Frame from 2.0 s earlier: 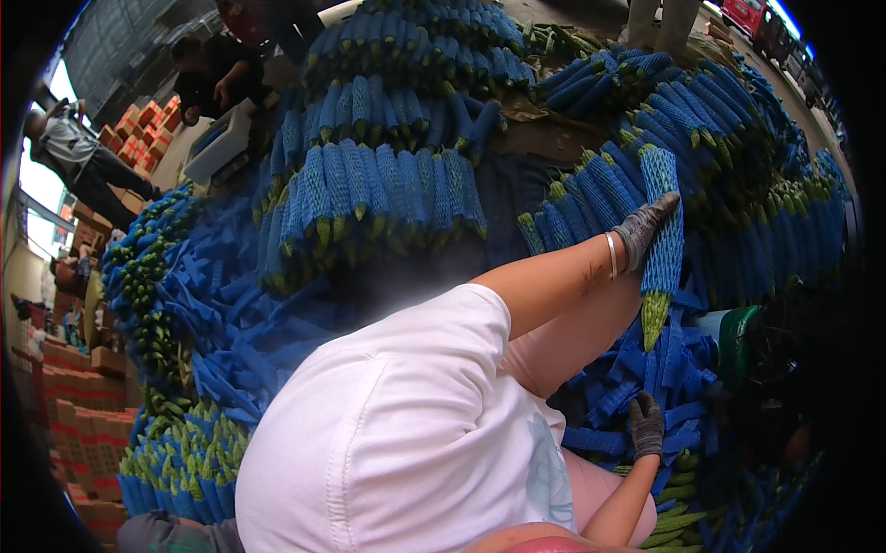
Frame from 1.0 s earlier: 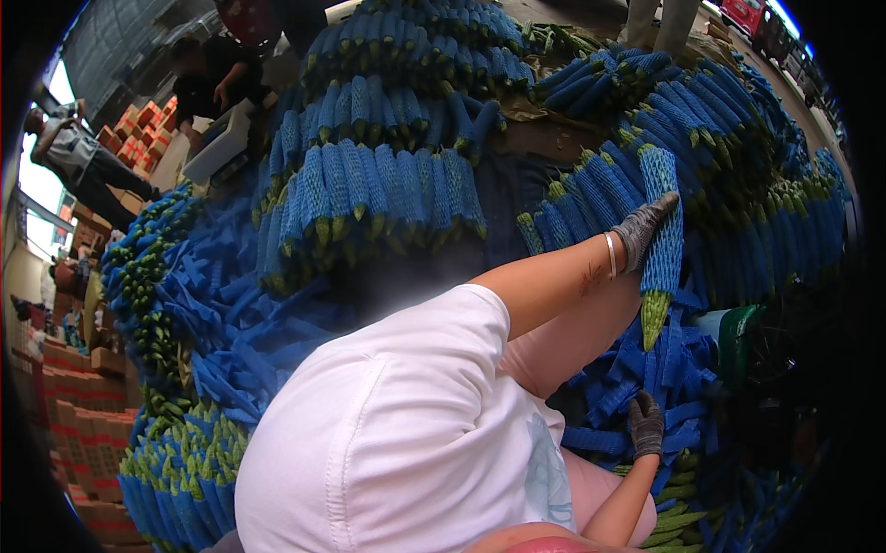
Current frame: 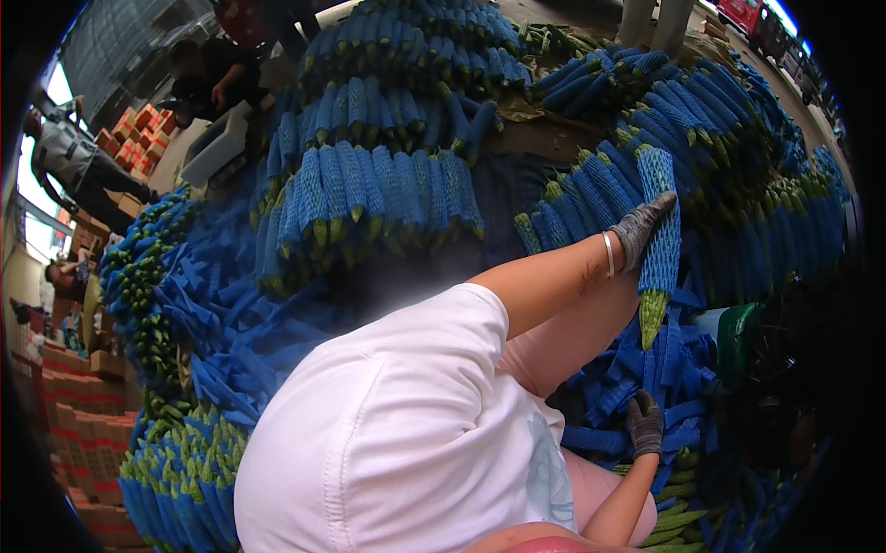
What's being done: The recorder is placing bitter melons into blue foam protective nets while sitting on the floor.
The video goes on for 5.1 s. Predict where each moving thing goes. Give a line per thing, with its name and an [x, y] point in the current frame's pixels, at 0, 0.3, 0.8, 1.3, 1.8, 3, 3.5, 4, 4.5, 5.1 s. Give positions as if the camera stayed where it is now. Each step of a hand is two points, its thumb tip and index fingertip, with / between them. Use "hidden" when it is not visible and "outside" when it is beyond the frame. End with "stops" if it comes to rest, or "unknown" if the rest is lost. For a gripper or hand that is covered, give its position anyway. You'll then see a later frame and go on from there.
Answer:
bitter melon in blue foam net: [659, 243] [661, 242] [661, 242] [661, 241] [662, 243] [668, 358] [663, 363] [681, 374] [686, 364] [679, 329]
left hand: [670, 189]/[676, 220] [671, 189]/[676, 219] [670, 188]/[676, 219] [671, 188]/[677, 220] [672, 189]/[677, 221] [677, 354]/[677, 321] [547, 224]/[540, 191] [690, 305]/[695, 278] [716, 308]/[708, 333] [700, 331]/[690, 314]
right hand: [632, 402]/[639, 393] [632, 401]/[639, 392] [631, 402]/[638, 392] [632, 402]/[638, 393] [631, 401]/[638, 392] [670, 369]/[652, 363] [662, 372]/[654, 371] [678, 386]/[670, 376] [668, 399]/[688, 362] [669, 388]/[675, 357]

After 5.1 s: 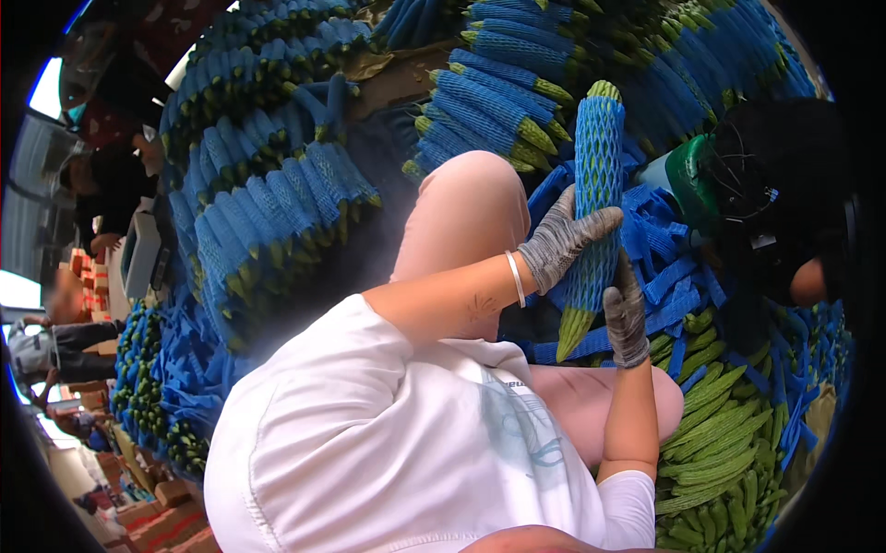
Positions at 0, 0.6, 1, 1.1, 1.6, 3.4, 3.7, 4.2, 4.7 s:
bitter melon in blue foam net: [597, 214] [242, 220] [190, 266] [191, 274] [213, 331] [188, 317] stops
left hand: [617, 210]/[605, 190] [259, 192]/[253, 200] [200, 241]/[185, 252] [195, 253]/[182, 265] [220, 320]/[203, 330] [557, 174]/[552, 128] [550, 172]/[544, 126] [539, 168]/[531, 125] [537, 168]/[530, 128]
right hand: [614, 286]/[614, 243] [613, 284]/[618, 268] [627, 299]/[630, 291] [633, 303]/[635, 298] [644, 299]/[645, 296] [657, 292]/[658, 285] [655, 281]/[654, 276] [661, 284]/[661, 278] [665, 289]/[664, 283]

